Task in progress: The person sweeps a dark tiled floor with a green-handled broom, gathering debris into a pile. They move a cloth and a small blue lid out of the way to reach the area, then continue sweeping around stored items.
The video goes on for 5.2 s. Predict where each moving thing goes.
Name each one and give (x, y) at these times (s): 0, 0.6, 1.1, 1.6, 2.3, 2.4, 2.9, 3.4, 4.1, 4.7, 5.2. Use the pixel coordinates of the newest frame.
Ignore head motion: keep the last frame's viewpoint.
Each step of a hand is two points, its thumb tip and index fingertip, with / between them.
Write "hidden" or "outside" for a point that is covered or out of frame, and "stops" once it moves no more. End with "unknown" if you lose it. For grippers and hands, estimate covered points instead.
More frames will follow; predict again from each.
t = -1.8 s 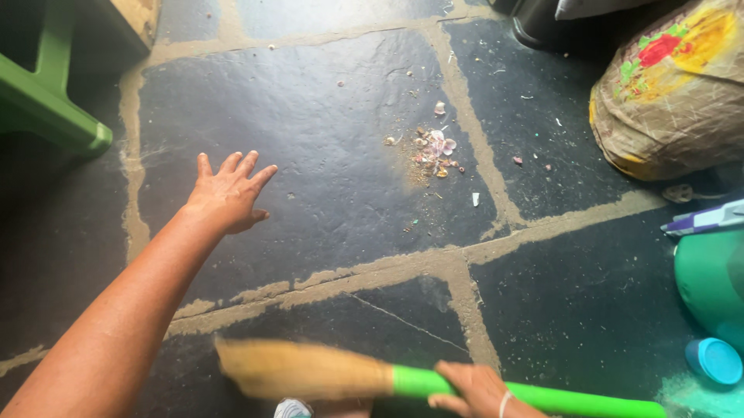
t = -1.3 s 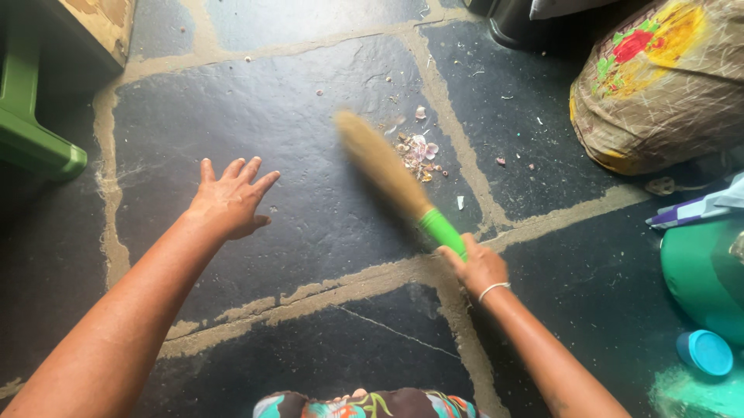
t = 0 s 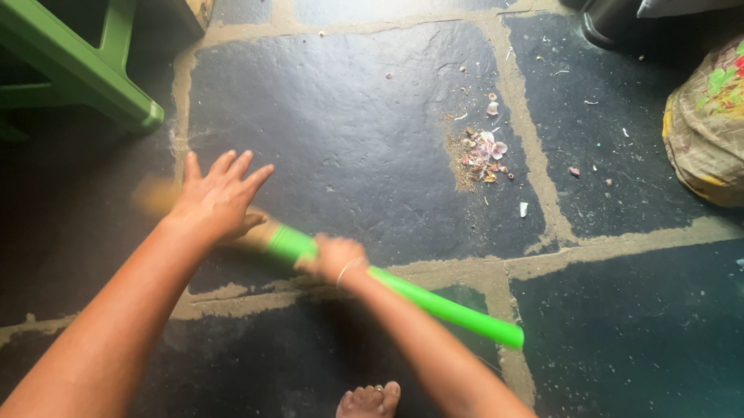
green-handled grass broom: (293, 245) (433, 262) (449, 170) (412, 294) (390, 146) (403, 166) (413, 206) (425, 200) (407, 164) (523, 404) (441, 181)
left hand: (261, 219)/(268, 164) (343, 205)/(345, 166) (453, 203)/(453, 192) (398, 313)/(398, 284) (394, 160)/(369, 154) (404, 182)/(379, 174) (411, 221)/(387, 207) (423, 213)/(398, 206) (408, 181)/(381, 172) (516, 413)/(498, 378) (445, 196)/(416, 187)
right hand: (299, 267)/(324, 249) (436, 281)/(450, 278) (488, 254)/(470, 238) (637, 378)/(630, 373) (526, 357)/(593, 354) (524, 359)/(593, 353) (523, 359)/(594, 355) (523, 360)/(593, 354) (523, 361)/(595, 354) outside (556, 404)/(599, 409)

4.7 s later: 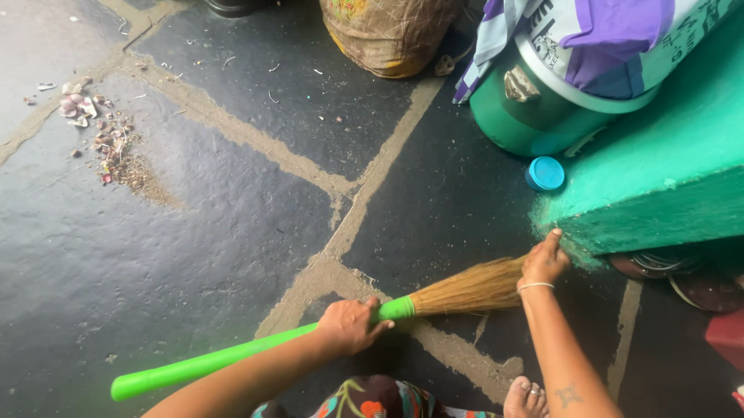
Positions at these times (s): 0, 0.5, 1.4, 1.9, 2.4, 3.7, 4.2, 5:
green-handled grass broom: (393, 309) (185, 218) (261, 206) (337, 170) (161, 176) (347, 181) (194, 206) (362, 191)
left hand: (390, 322)/(369, 308) (199, 228)/(173, 242) (270, 223)/(241, 227) (342, 182)/(320, 196) (174, 186)/(149, 206) (351, 195)/(328, 195) (204, 217)/(178, 230) (364, 198)/(348, 210)
right hand: (559, 231)/(541, 252) (423, 274)/(447, 248) (428, 284)/(447, 249) (431, 287)/(448, 250) (429, 285)/(444, 251) (430, 287)/(446, 254) stops

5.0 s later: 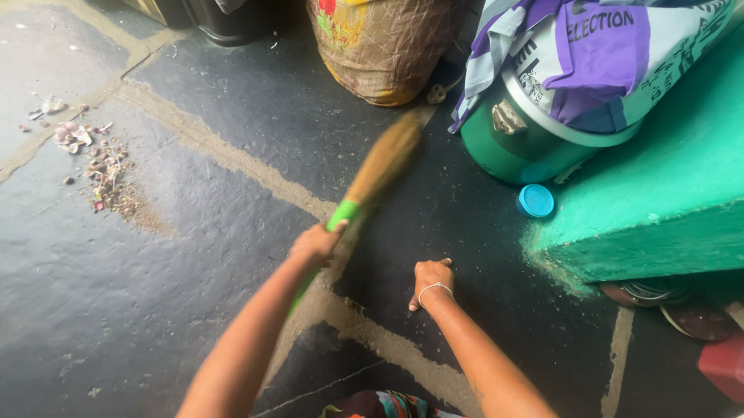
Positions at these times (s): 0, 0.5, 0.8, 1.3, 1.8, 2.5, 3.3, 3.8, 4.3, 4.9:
green-handled grass broom: (342, 215) (166, 261) (236, 281) (241, 286) (241, 286) (241, 286) (241, 286) (247, 297) (250, 267) (212, 277)
left hand: (344, 223)/(329, 234) (175, 273)/(154, 294) (241, 292)/(222, 290) (400, 188)/(395, 150) (448, 160)/(454, 153) (343, 182)/(352, 176) (117, 232)/(100, 225) (249, 330)/(225, 328) (245, 308)/(223, 290) (219, 302)/(194, 300)
right hand: (416, 309)/(430, 279) (414, 311)/(429, 282) (411, 275)/(430, 265) (431, 206)/(450, 198) (428, 211)/(449, 203) (427, 209)/(447, 202) (435, 208)/(454, 202) (428, 214)/(458, 198) (391, 257)/(394, 238) (443, 278)/(441, 212)

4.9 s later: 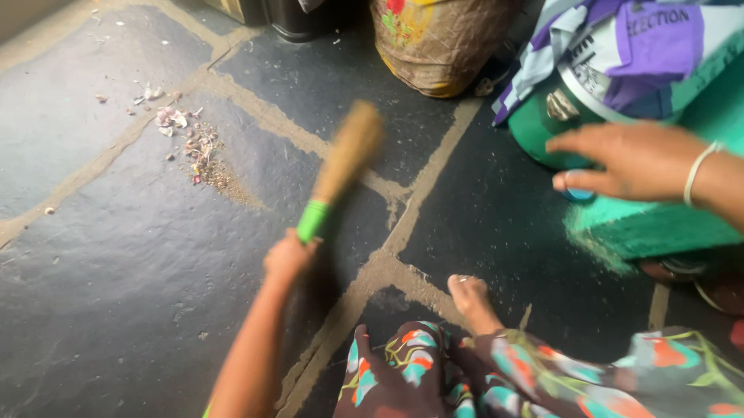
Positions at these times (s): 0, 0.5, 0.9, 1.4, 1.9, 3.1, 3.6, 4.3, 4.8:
green-handled grass broom: (312, 219) (368, 150) (381, 142) (380, 111) (398, 70) (324, 151) (344, 144) (341, 98) (326, 124)
left hand: (318, 239)/(294, 238) (371, 169)/(358, 176) (335, 231)/(317, 215) (315, 278)/(252, 241) (317, 272)/(254, 238) stops
right hand: (557, 189)/(552, 147) (379, 215)/(370, 203) (367, 193)/(380, 179) (375, 150)/(389, 140) (394, 87)/(401, 81) (344, 185)/(344, 158) (345, 178)/(356, 168) (336, 126)/(345, 129) (332, 145)/(340, 145)

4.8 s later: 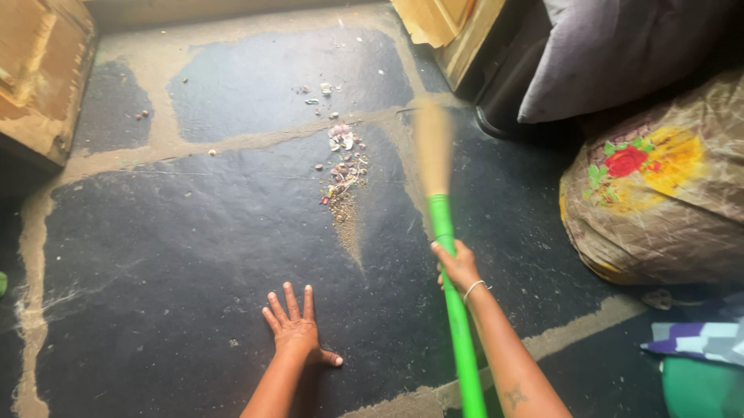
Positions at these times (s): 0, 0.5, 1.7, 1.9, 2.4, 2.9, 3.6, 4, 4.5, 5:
green-handled grass broom: (441, 217) (490, 251) (448, 252) (440, 231) (459, 220) (455, 217) (446, 191) (454, 224) (464, 290) (329, 252)
right hand: (433, 244)/(441, 246) (460, 285)/(472, 286) (434, 283)/(441, 282) (431, 266)/(435, 263) (445, 243)/(450, 243) (441, 236)/(449, 236) (437, 218)/(447, 208) (442, 251)/(450, 243) (444, 312)/(452, 309) (353, 323)/(346, 298)

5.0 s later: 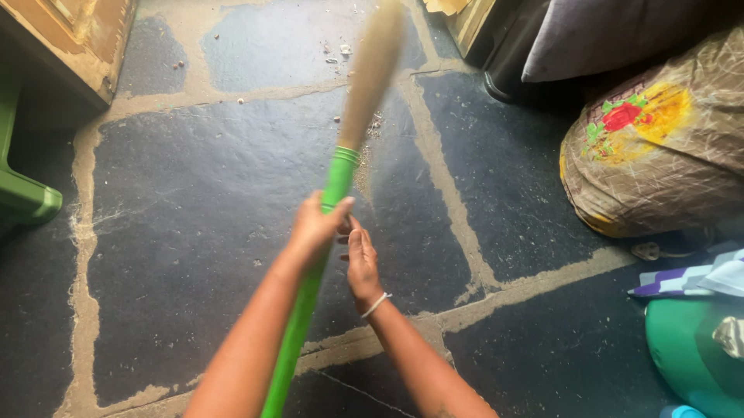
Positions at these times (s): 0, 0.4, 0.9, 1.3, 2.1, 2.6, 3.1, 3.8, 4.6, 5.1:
green-handled grass broom: (339, 174) (376, 290) (321, 253) (321, 195) (291, 252) (278, 177) (316, 239) (338, 242) (446, 236) (319, 138)
left hand: (354, 200)/(339, 200) (371, 315)/(348, 294) (316, 269)/(293, 258) (319, 216)/(292, 213) (282, 265)/(265, 251) (280, 188)/(255, 188) (311, 252)/(292, 245) (330, 253)/(309, 241) (441, 246)/(420, 237) (322, 146)/(302, 159)
right hand: (360, 233)/(354, 215) (535, 223)/(532, 218) (498, 250)/(498, 245) (461, 260)/(462, 255) (440, 262)/(483, 258) (430, 275)/(483, 256) (430, 271)/(483, 253) (432, 272)/(486, 251) (428, 269)/(476, 253) (425, 266)/(482, 248)

